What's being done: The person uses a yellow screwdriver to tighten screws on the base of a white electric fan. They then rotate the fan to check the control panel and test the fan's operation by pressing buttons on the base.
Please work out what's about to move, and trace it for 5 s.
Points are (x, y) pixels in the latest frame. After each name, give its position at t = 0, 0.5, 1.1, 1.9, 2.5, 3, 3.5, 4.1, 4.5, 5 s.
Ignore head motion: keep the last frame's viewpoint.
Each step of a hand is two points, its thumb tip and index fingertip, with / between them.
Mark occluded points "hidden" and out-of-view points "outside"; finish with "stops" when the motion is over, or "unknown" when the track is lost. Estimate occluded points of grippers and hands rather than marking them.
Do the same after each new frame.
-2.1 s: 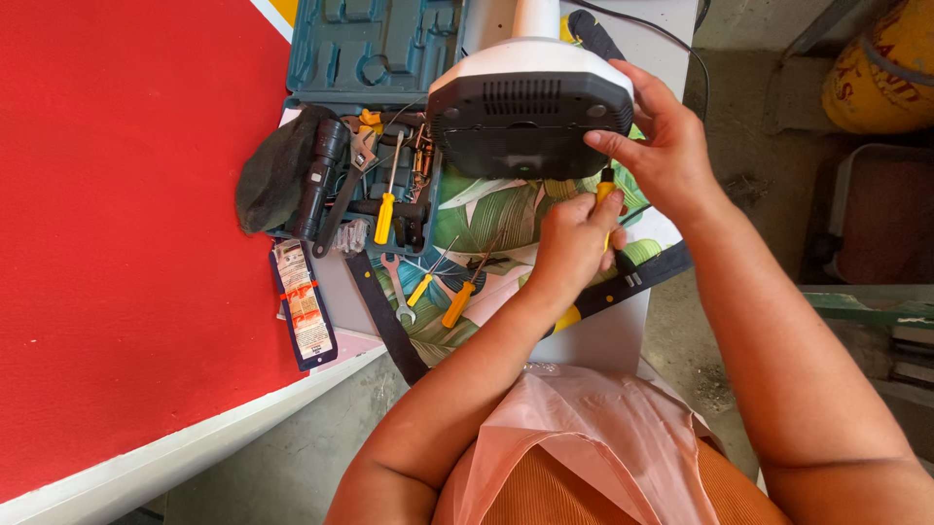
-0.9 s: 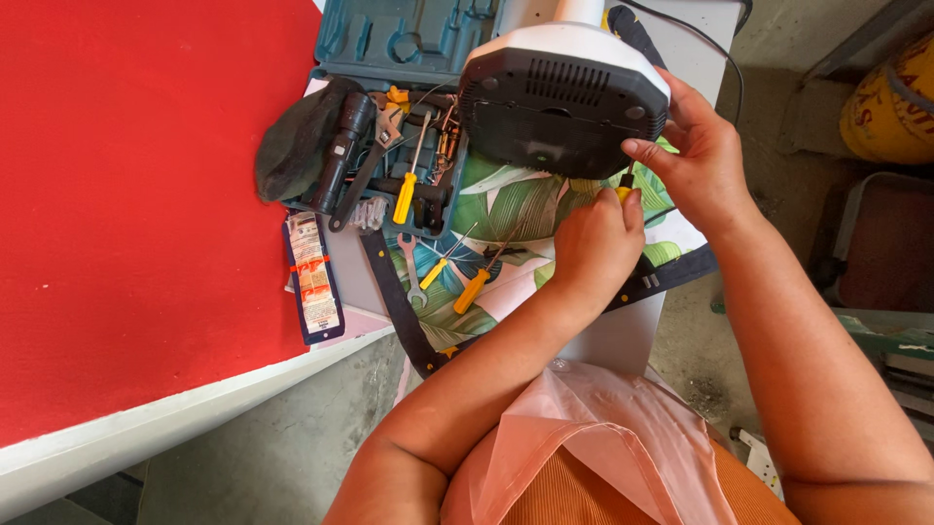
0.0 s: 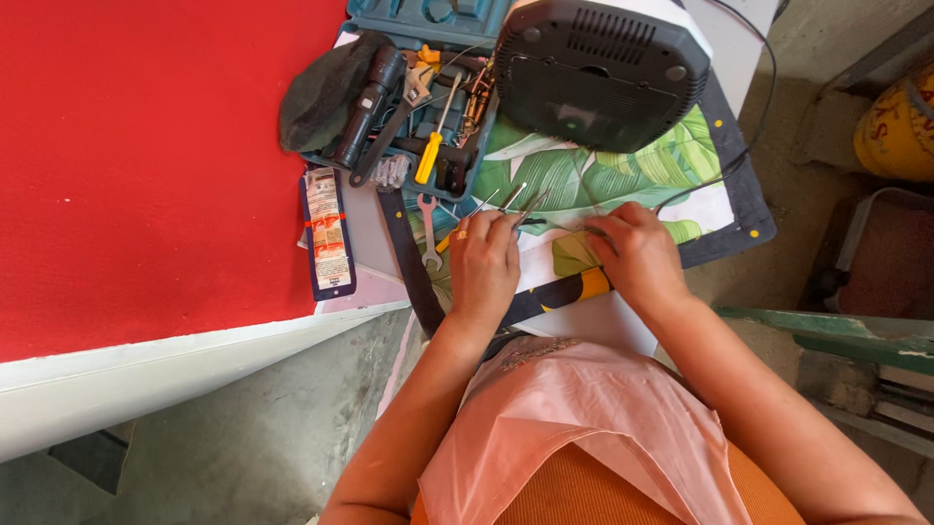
yellow screwdriver with black collar: (499, 213) (497, 223) (517, 236) (514, 235) (505, 226) (493, 214) (494, 212) (492, 202) (481, 170) (484, 151)
small metal screw: hidden hidden (566, 196) (564, 197) (557, 169) (531, 147) (530, 152) (519, 146) (501, 115) (508, 97)
left hand: (513, 235)/(516, 217) (478, 236)/(471, 226) (499, 248)/(499, 237) (505, 248)/(499, 236) (504, 243)/(494, 227) (492, 231)/(484, 219) (492, 226)/(487, 216) (490, 218)/(486, 210) (479, 184)/(474, 179) (484, 166)/(476, 159)
right hand: (593, 238)/(591, 222) (585, 214)/(585, 210) (580, 189)/(574, 187) (572, 195)/(566, 193) (574, 167)/(563, 164) (543, 144)/(536, 137) (541, 147)/(533, 142) (531, 140)/(521, 140) (512, 112)/(507, 112) (513, 100)/(508, 100)

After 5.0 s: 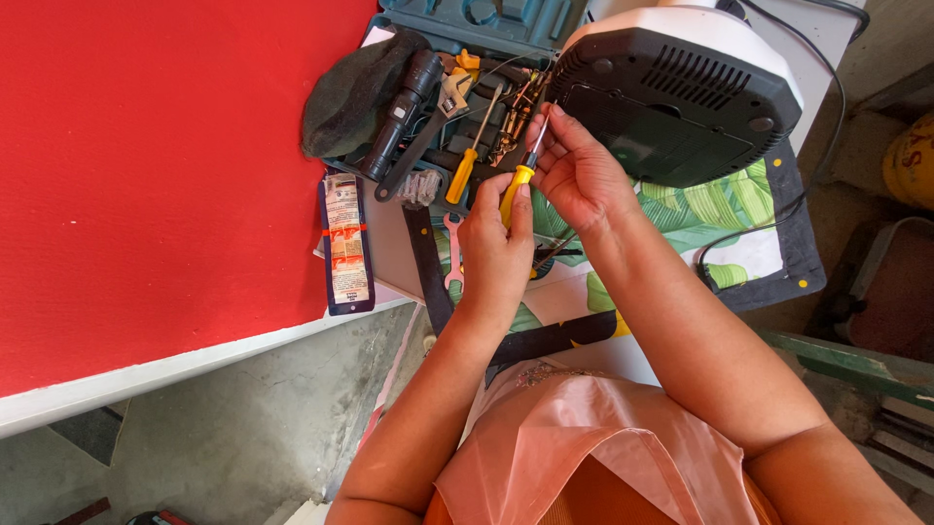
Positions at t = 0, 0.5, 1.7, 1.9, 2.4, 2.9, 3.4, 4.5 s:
yellow screwdriver with black collar: (525, 171) (529, 158) (527, 141) (527, 136) (528, 137) stops
left hand: (524, 188)/(514, 177) (529, 175)/(520, 168) (503, 164)/(533, 188) (516, 162)/(531, 175) (510, 164)/(531, 173) (501, 166)/(523, 177) (504, 165)/(519, 177) (521, 169)/(512, 152)
right hand: (558, 112)/(551, 110) (564, 112)/(550, 103) (548, 124)/(535, 136) (533, 140)/(527, 153) (535, 139)/(529, 144) (536, 137)/(533, 141) (602, 110)/(700, 1) (536, 162)/(548, 153)

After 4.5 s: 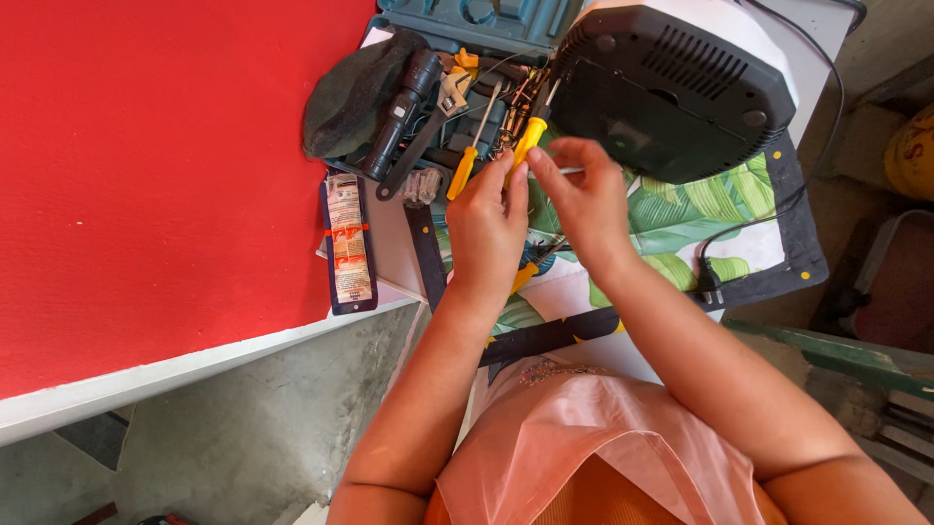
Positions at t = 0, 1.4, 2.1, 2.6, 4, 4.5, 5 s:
yellow screwdriver with black collar: (534, 133) (530, 130) (537, 130) (533, 128) (541, 119) (536, 180) (533, 169)
left hand: (522, 168)/(513, 151) (521, 162)/(528, 158) (532, 161)/(520, 145) (510, 154)/(514, 154) (512, 143)/(532, 149) (533, 198)/(548, 195) (531, 199)/(522, 171)
right hand: (537, 160)/(549, 151) (532, 130)/(533, 143) (531, 127)/(534, 140) (538, 125)/(535, 132) unknown

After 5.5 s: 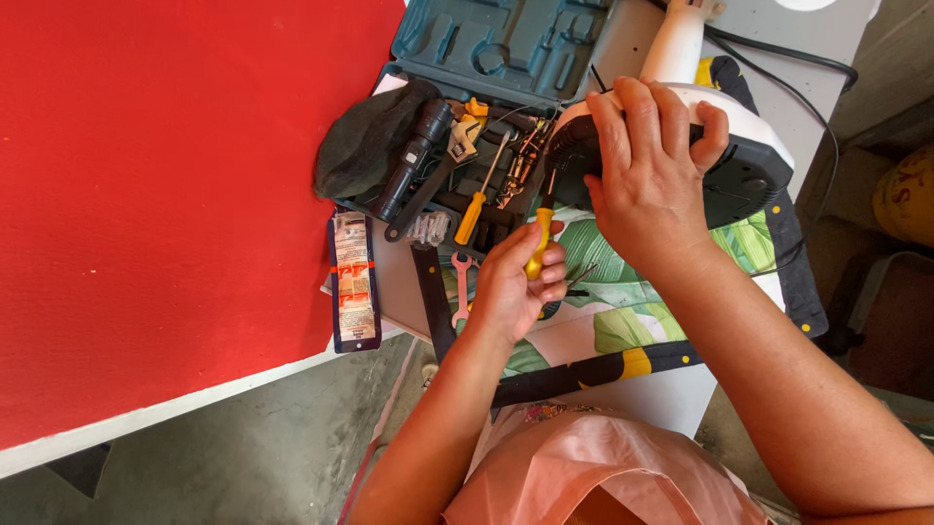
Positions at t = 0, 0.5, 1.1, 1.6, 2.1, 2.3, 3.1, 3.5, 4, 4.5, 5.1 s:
white electric fan with black base: (667, 134) (676, 142) (670, 145) (665, 145) (666, 145) (665, 146) (663, 144) (669, 146) (669, 146) (680, 153) (675, 153)
yellow screwdriver with black collar: (543, 222) (535, 203) (532, 211) (527, 214) (528, 208) (529, 207) (528, 204) (548, 201) (530, 223) (542, 216) (534, 211)
left hand: (531, 231)/(556, 232) (538, 222)/(529, 192) (536, 224)/(542, 220) (515, 210)/(548, 216) (528, 217)/(522, 198) (534, 221)/(523, 193) (534, 208)/(527, 188) (555, 211)/(538, 171) (505, 231)/(533, 240) (518, 232)/(550, 242) (525, 223)/(533, 222)
right hand: (593, 179)/(600, 102) (597, 183)/(582, 114) (611, 164)/(614, 95) (603, 167)/(629, 85) (598, 173)/(622, 95) (597, 172)/(623, 93) (600, 174)/(622, 95) (558, 221)/(571, 200) (543, 193)/(538, 197) (617, 156)/(649, 87) (623, 174)/(639, 104)

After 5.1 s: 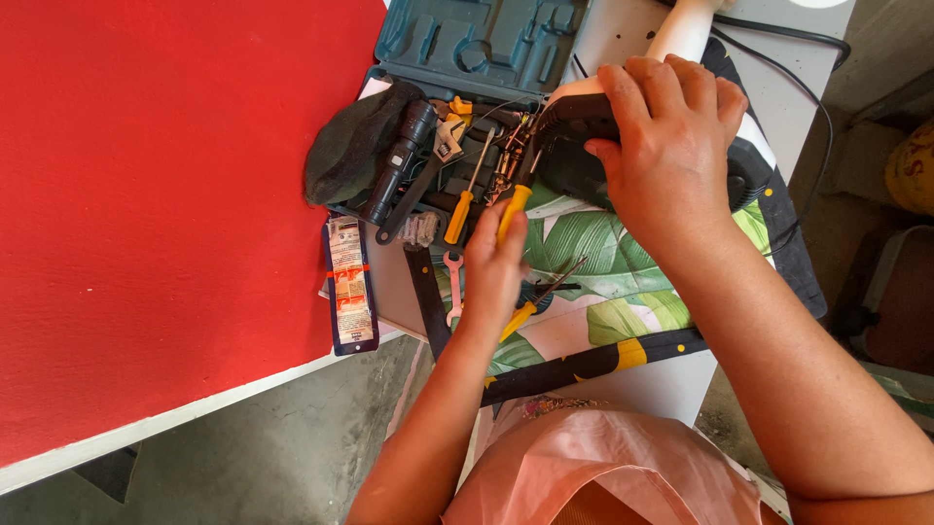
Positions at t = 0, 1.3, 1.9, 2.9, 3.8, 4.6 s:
left hand: (510, 212)/(520, 209) (515, 195)/(543, 203) (512, 194)/(557, 203) (515, 189)/(543, 202) (510, 195)/(536, 205) (510, 197)/(538, 212)

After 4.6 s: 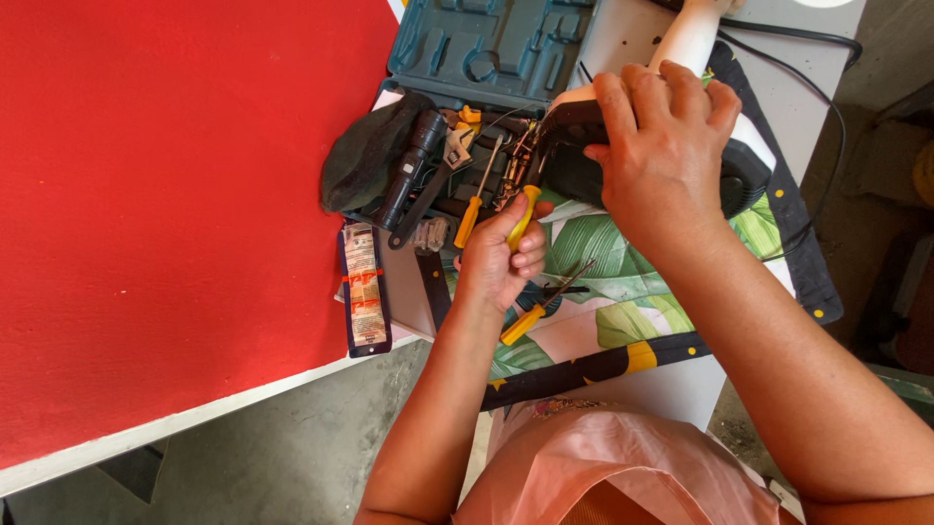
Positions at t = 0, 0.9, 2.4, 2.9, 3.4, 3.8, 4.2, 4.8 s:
white electric fan with black base: (660, 127) (656, 125) (665, 128) (646, 142) (647, 147) (645, 142) stops
yellow screwdriver with black collar: (530, 197) (528, 195) (535, 192) (553, 233) (570, 183) (575, 163) stops
left hand: (517, 197)/(545, 212) (523, 200)/(546, 214) (543, 198)/(532, 203) (556, 248)/(552, 231) (577, 197)/(568, 196) (582, 165)/(595, 183) (586, 177)/(563, 155) (587, 166)/(593, 190)
right hand: (602, 154)/(608, 84) (599, 154)/(609, 81) (603, 154)/(613, 80) (679, 185)/(732, 90) (664, 172)/(700, 95) (656, 167)/(673, 93) (660, 165)/(677, 91) (663, 171)/(681, 94)

